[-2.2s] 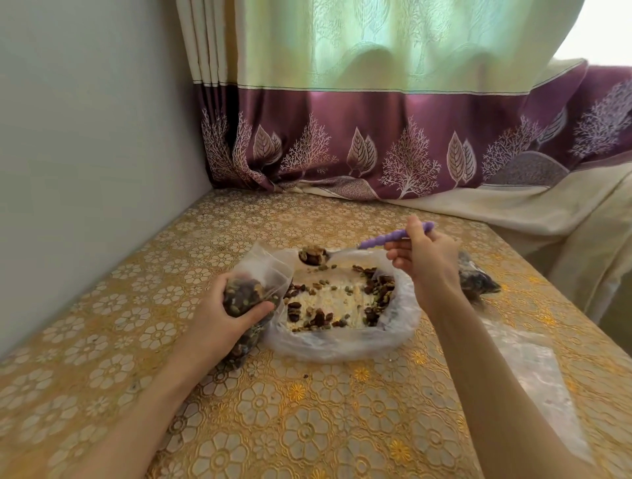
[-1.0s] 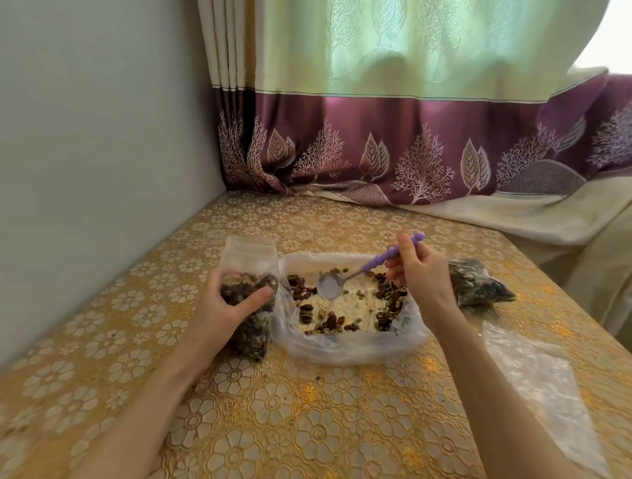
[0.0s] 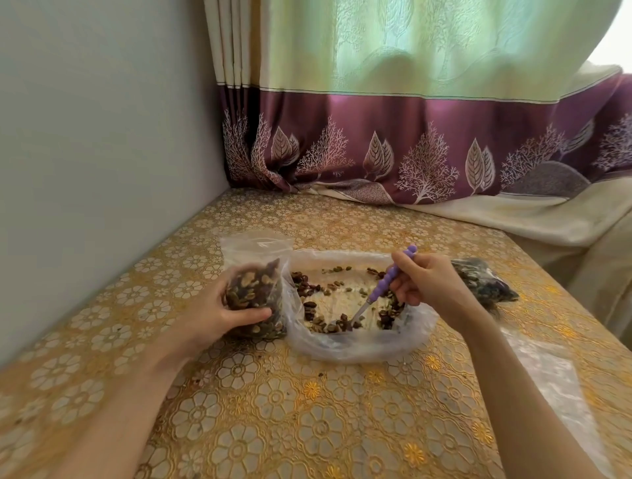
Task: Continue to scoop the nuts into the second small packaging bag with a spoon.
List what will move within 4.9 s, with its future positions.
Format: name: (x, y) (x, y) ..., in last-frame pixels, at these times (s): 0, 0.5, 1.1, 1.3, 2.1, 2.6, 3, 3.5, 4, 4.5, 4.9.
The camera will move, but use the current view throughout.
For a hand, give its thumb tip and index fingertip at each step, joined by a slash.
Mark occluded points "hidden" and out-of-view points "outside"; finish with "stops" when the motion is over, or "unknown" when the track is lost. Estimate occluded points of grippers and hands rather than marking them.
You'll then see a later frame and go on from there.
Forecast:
metal spoon with purple handle: (376, 293) (377, 287) (375, 227) (351, 226) (377, 269) (373, 277) (347, 282) (361, 271) (348, 228) (359, 223) (373, 271)
clear zip bag of nuts: (256, 290) (271, 296) (272, 300) (276, 305) (254, 295) (256, 301) (259, 301) (261, 299) (268, 304) (266, 304) (254, 296)
left hand: (270, 317)/(266, 266) (285, 327)/(280, 286) (295, 325)/(283, 283) (294, 326)/(291, 283) (274, 310)/(267, 260) (265, 279)/(268, 263) (272, 287)/(271, 260) (282, 312)/(263, 253) (288, 320)/(274, 263) (285, 316)/(270, 261) (277, 302)/(253, 255)
right hand: (391, 251)/(386, 277) (404, 253)/(395, 273) (424, 199)/(395, 219) (397, 195)/(374, 216) (406, 237)/(392, 258) (395, 238)/(381, 266) (373, 252)/(352, 279) (392, 260)/(377, 269) (395, 201)/(371, 222) (403, 207)/(387, 220) (397, 235)/(387, 255)

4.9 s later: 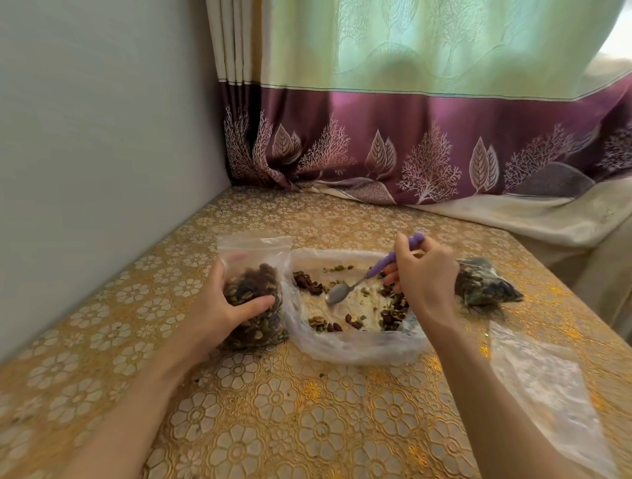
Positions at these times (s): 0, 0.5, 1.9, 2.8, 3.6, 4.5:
metal spoon with purple handle: (375, 271) (341, 271) (358, 238) (391, 241) (433, 327) (433, 320)
clear zip bag of nuts: (255, 295) (257, 295) (263, 296) (262, 297) (272, 304) (273, 304)
left hand: (278, 301)/(254, 254) (279, 304)/(257, 253) (289, 309)/(268, 260) (277, 302)/(268, 269) (290, 308)/(282, 274) (293, 311)/(281, 271)
right hand: (400, 234)/(390, 254) (363, 249)/(346, 269) (399, 232)/(385, 240) (429, 219)/(416, 232) (471, 299)/(446, 332) (463, 307)/(446, 303)

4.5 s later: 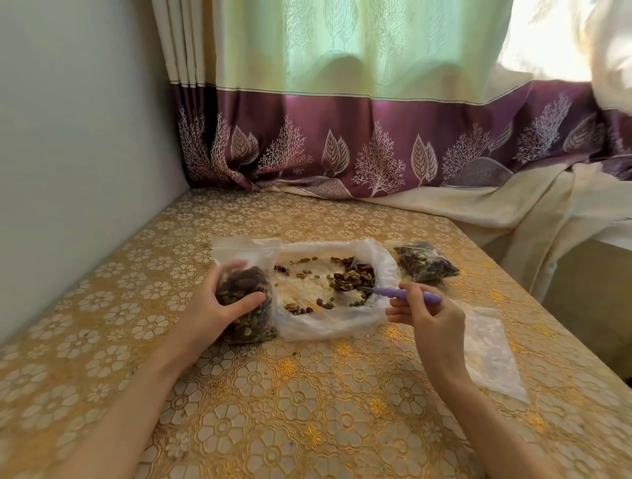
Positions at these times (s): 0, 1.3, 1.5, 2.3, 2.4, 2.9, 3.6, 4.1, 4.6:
metal spoon with purple handle: (385, 292) (363, 258) (377, 290) (383, 284) (384, 284) (371, 264) (300, 236) (367, 283) (366, 293)
clear zip bag of nuts: (246, 293) (244, 293) (245, 294) (246, 292) (246, 293) (246, 292) (244, 292) (254, 289) (300, 316)
left hand: (264, 298)/(251, 263) (264, 300)/(251, 265) (264, 300)/(250, 265) (264, 299)/(250, 266) (263, 299)/(249, 267) (265, 300)/(250, 266) (261, 285)/(247, 264) (269, 284)/(251, 259) (313, 320)/(307, 276)
right hand: (408, 280)/(393, 276) (400, 240)/(380, 258) (411, 269)/(394, 288) (402, 277)/(393, 276) (402, 277)/(393, 276) (397, 258)/(383, 261) (332, 234)/(320, 228) (395, 267)/(388, 286) (386, 278)/(380, 286)

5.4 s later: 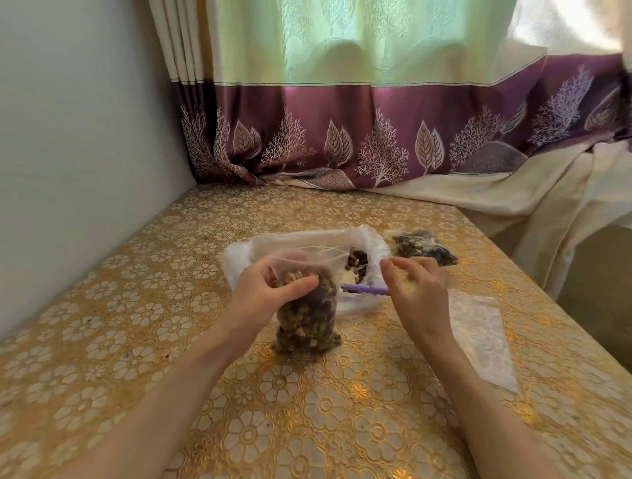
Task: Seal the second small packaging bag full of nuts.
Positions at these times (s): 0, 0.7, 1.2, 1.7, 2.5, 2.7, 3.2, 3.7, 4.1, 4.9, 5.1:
clear zip bag of nuts: (308, 304) (328, 313) (322, 309) (326, 307) (325, 309) (323, 310) (324, 310) (323, 310) (325, 312) stops
left hand: (317, 284)/(319, 264) (327, 306)/(326, 269) (320, 275)/(325, 274) (302, 267)/(311, 265) (294, 271)/(298, 266) (298, 269)/(297, 271) (295, 266)/(303, 268) (302, 268)/(310, 273) (311, 274)/(313, 276) (320, 281)/(329, 278) (324, 281)/(329, 278)
right hand: (379, 263)/(384, 258) (329, 306)/(326, 269) (355, 271)/(336, 269) (358, 268)/(348, 270) (365, 266)/(354, 264) (357, 268)/(351, 269) (354, 267)/(349, 271) (348, 267)/(343, 270) (343, 272)/(341, 276) (328, 282)/(330, 280) (328, 279)/(330, 280)

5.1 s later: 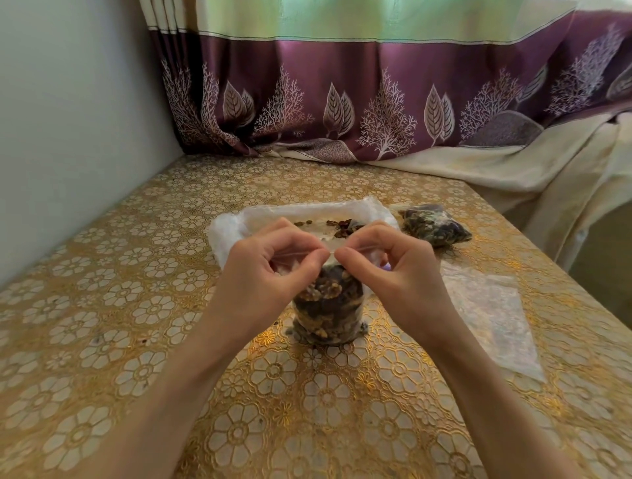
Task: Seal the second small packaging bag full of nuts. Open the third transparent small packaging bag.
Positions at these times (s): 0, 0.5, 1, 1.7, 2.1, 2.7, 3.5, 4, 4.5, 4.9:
clear zip bag of nuts: (329, 296) (328, 297) (327, 293) (326, 291) (326, 288) (369, 237) (471, 206) (473, 219) stops
empty clear zip bag: (491, 319) (491, 319) (491, 319) (491, 319) (491, 319) (491, 319) (491, 319) (491, 319) (462, 334) (496, 281)
left hand: (327, 256)/(334, 251) (328, 256)/(332, 245) (317, 250)/(314, 248) (302, 266)/(295, 249) (325, 298)/(328, 261) (326, 267)/(337, 232) (278, 269)/(258, 239) (276, 266)/(259, 239) (277, 269)/(263, 241) (277, 258)/(267, 233)
right hand: (332, 253)/(335, 254) (329, 253)/(328, 249) (343, 247)/(348, 245) (372, 241)/(373, 245) (376, 244)/(376, 245) (362, 253)/(377, 212) (464, 209)/(482, 194) (484, 224)/(486, 215) (463, 273)/(456, 273) (514, 204)/(510, 212)

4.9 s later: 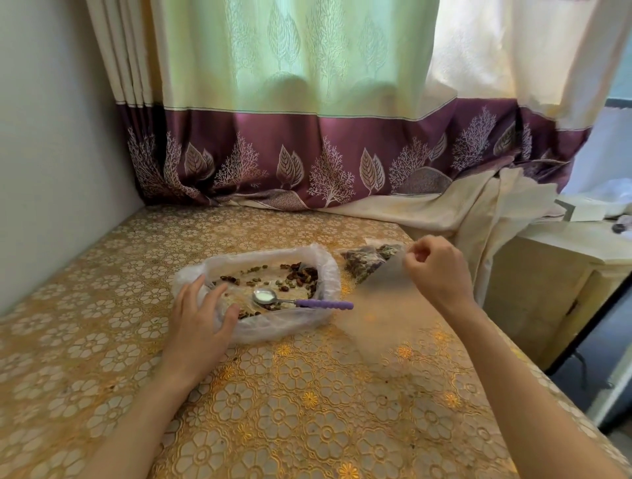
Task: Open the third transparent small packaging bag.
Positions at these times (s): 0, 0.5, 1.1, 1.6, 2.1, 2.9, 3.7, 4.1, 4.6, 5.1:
empty clear zip bag: (387, 308) (235, 258) (146, 233) (125, 244) (106, 248) (129, 264) (155, 278) (159, 266) (163, 267) (168, 274)
left hand: (235, 301)/(226, 280) (243, 279)/(244, 265) (173, 242)/(173, 238) (148, 250)/(154, 251) (138, 249)/(142, 248) (162, 270)/(166, 265) (170, 279)/(176, 277) (182, 281)/(182, 280) (177, 266)/(180, 259) (147, 270)/(150, 274)
right hand: (411, 249)/(411, 254) (252, 237)/(258, 240) (162, 228)/(169, 235) (142, 246)/(150, 249) (143, 249)/(151, 250) (169, 267)/(155, 274) (187, 290)/(184, 298) (220, 260)/(219, 270) (233, 253)/(224, 255) (231, 258)/(233, 256)

